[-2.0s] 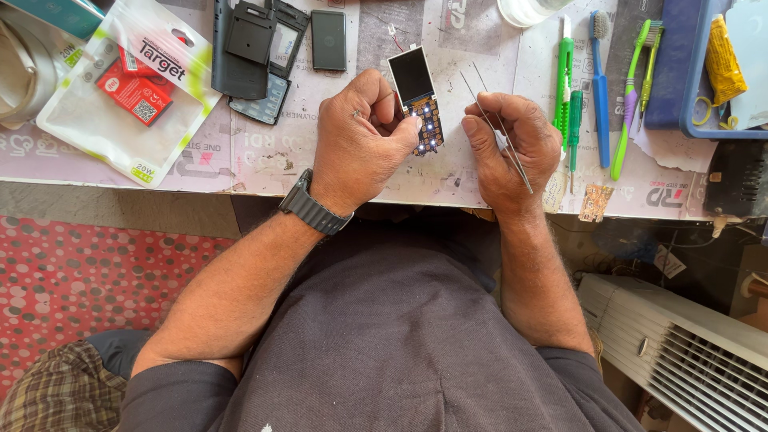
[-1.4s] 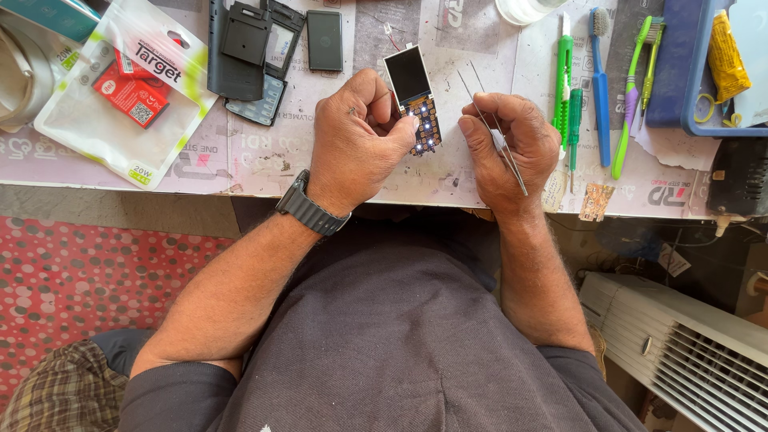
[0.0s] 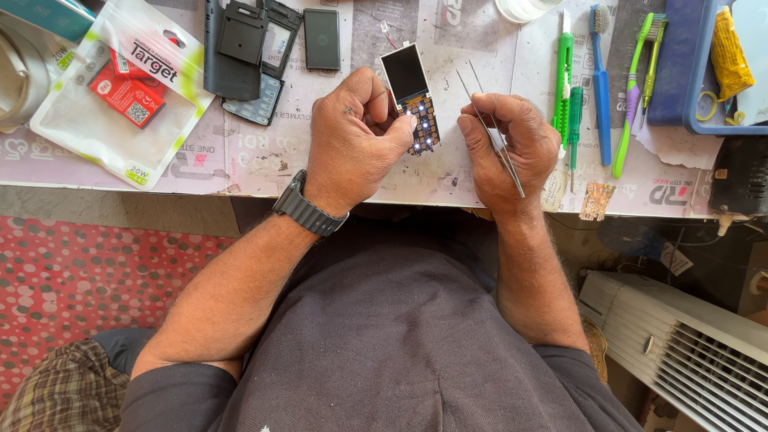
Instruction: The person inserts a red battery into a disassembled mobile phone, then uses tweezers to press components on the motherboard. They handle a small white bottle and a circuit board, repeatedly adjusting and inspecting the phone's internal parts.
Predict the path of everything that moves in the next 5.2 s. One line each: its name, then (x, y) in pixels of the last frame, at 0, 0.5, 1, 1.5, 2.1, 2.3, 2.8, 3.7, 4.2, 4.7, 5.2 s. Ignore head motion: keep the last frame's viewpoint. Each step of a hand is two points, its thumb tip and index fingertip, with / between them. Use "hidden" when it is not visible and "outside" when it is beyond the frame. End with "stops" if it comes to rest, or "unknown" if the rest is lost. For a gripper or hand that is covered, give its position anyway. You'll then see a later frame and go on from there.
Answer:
phone circuit board with screen: (413, 100) (413, 100) (412, 99) (412, 99) (410, 98) (411, 98) (411, 98) (409, 98) (414, 101) (416, 104) (430, 114)
metal tweezers: (493, 132) (491, 132) (489, 131) (480, 129) (478, 129) (478, 129) (477, 128) (476, 128) (479, 128) (479, 128) (467, 108)
left hand: (411, 114)/(379, 121) (411, 116)/(380, 122) (411, 115)/(379, 123) (411, 116)/(378, 122) (410, 116)/(377, 122) (410, 116)/(378, 122) (409, 114)/(376, 122) (409, 115)/(375, 123) (410, 119)/(376, 125) (414, 122)/(383, 128) (424, 132)/(385, 134)
right hand: (459, 112)/(475, 97) (448, 97)/(465, 78) (454, 112)/(471, 98) (450, 117)/(465, 100) (443, 108)/(458, 91) (440, 106)/(457, 87) (443, 111)/(459, 93) (447, 117)/(462, 100) (450, 115)/(465, 99) (451, 114)/(464, 99) (483, 100)/(484, 73)

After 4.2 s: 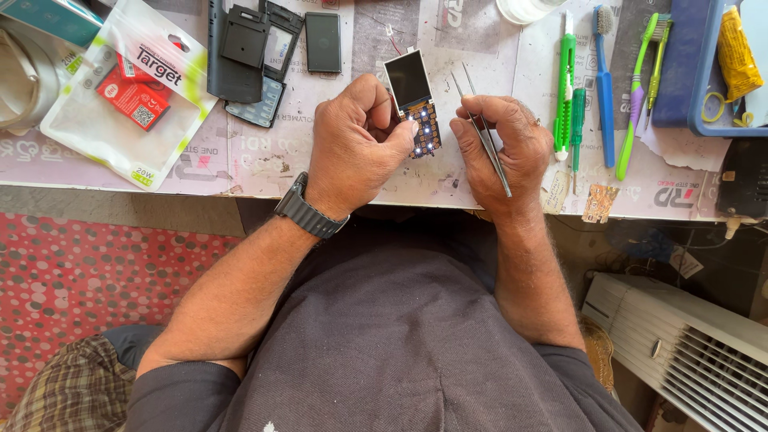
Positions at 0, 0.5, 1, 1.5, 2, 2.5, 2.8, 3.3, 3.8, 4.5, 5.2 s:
phone circuit board with screen: (416, 104) (418, 107) (433, 117) (441, 127) (440, 135) (441, 139) (441, 139) (441, 141) (441, 139) (453, 140) (691, 144)
metal tweezers: (481, 131) (482, 131) (469, 110) stops
left hand: (413, 121)/(379, 128) (416, 125)/(385, 131) (426, 134)/(388, 137) (433, 144)/(396, 144) (442, 144)/(395, 144) (438, 143)/(394, 142) (439, 143)/(393, 141) (435, 143)/(391, 142) (429, 144)/(392, 144) (437, 147)/(395, 142) (654, 160)/(629, 129)
right hand: (452, 118)/(467, 102) (454, 117)/(467, 102) (485, 103)/(486, 76) (482, 91)/(465, 72) (452, 147)/(463, 131) (446, 146)/(459, 141) (445, 147)/(458, 142) (438, 146)/(458, 140) (451, 129)/(464, 110) (456, 139)/(468, 120) outside/(755, 90)

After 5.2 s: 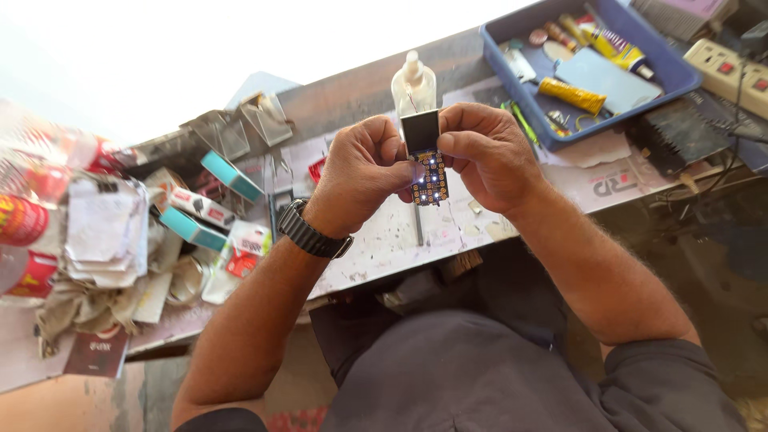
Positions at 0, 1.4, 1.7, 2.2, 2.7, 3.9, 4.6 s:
phone circuit board with screen: (425, 156) (369, 203) (367, 204) (365, 201) (367, 202) (367, 204) (382, 208)
metal tweezers: (418, 216) (418, 189) (406, 178) stops
left hand: (419, 166)/(394, 162) (373, 213)/(352, 221) (370, 214)/(348, 222) (369, 212)/(345, 222) (371, 214)/(347, 223) (373, 215)/(351, 222) (375, 213)/(367, 205)
right hand: (444, 138)/(433, 133) (427, 207)/(425, 205) (437, 188)/(431, 185) (438, 180)/(434, 173) stops

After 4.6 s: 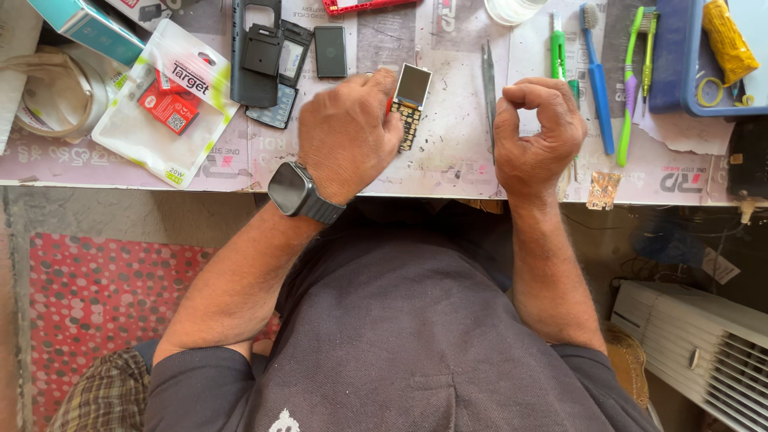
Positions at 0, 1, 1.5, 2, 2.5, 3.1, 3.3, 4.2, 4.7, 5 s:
phone circuit board with screen: (408, 107) (400, 58) (382, 77) stops
red phone battery: hidden (406, 106) (481, 112) (392, 115) (388, 111) (381, 87) (384, 85) (112, 128) hidden hidden
Target plastic pouch with red batteries: (168, 104) (168, 104) (168, 104) (169, 73) (177, 70) (172, 82) (168, 83) (179, 130) (139, 143) (197, 147)
left hand: (393, 110)/(385, 93) (397, 66)/(380, 60) (277, 81)/(257, 52) (205, 124)/(109, 64) (200, 108)/(114, 54) (204, 113)/(95, 47) (204, 117)/(74, 43) (231, 153)/(65, 132) (214, 164)/(7, 124) (143, 115)/(152, 102)
right hand: (503, 95)/(505, 92) (389, 136)/(420, 81) (457, 121)/(477, 88) (388, 114)/(383, 92) (382, 108)/(377, 87) (383, 102)/(381, 67) (387, 90)/(383, 57) (169, 137)/(168, 135) (182, 146)/(153, 123) (212, 113)/(214, 92)

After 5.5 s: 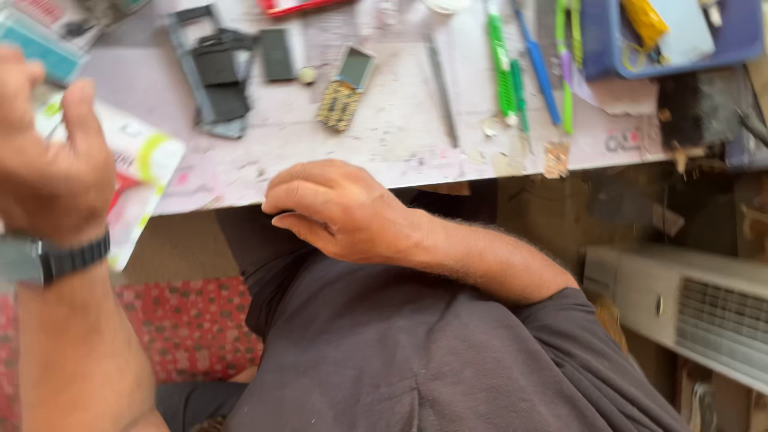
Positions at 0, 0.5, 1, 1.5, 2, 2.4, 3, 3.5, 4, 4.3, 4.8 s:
phone circuit board with screen: (347, 89) (347, 89) (347, 89) (347, 89) (337, 111) (345, 119) (355, 123) (355, 137) (349, 111) (349, 104) (348, 116)
metal tweezers: (443, 91) (443, 91) (443, 91) (443, 91) (443, 91) (437, 106) (470, 99) stops
Target plastic pouch with red batteries: (120, 174) (102, 179) (79, 161) (65, 190) stops
left hand: (119, 90)/(84, 82) (150, 172)/(125, 158) (153, 154)/(118, 143) (346, 108)/(324, 74) (340, 129)/(307, 99) (352, 156)/(324, 124) (346, 143)/(331, 144) (354, 159)/(330, 145) (364, 126)/(329, 108) (358, 117)/(326, 93) (350, 117)/(332, 103)
right hand: (282, 221)/(277, 201) (375, 219)/(383, 205) (532, 176)/(546, 175) (442, 198)/(458, 185) (439, 179)/(453, 161) (436, 119)/(441, 101) (390, 133)/(398, 125) (367, 124)/(375, 116) (374, 116)/(373, 101) (369, 116)/(378, 94) (365, 114)/(377, 90)

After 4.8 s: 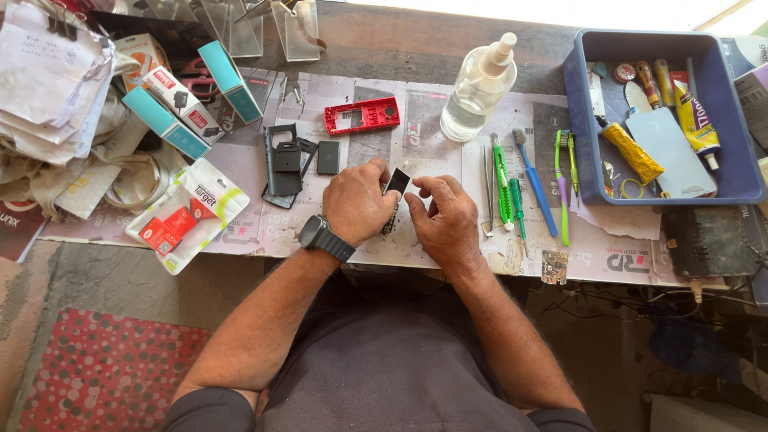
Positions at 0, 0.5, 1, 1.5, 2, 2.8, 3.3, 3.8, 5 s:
phone circuit board with screen: (394, 196) (399, 193) (401, 186) (397, 194) (401, 195) (395, 197) (402, 193) (405, 189) (411, 193)
left hand: (394, 196)/(383, 186) (403, 184)/(388, 174) (384, 183)/(398, 196) (403, 200)/(413, 194) (400, 217)/(409, 207) (397, 211)/(401, 214) (400, 208)/(408, 203) (390, 197)/(404, 190) (385, 207)/(400, 196)
right hand: (402, 193)/(412, 177) (405, 214)/(419, 189) (410, 205)/(424, 178) (408, 211)/(421, 187) (429, 209)/(431, 195) (423, 212)/(426, 198) (429, 211)/(431, 198) (409, 219)/(419, 205) (564, 268)/(570, 265)

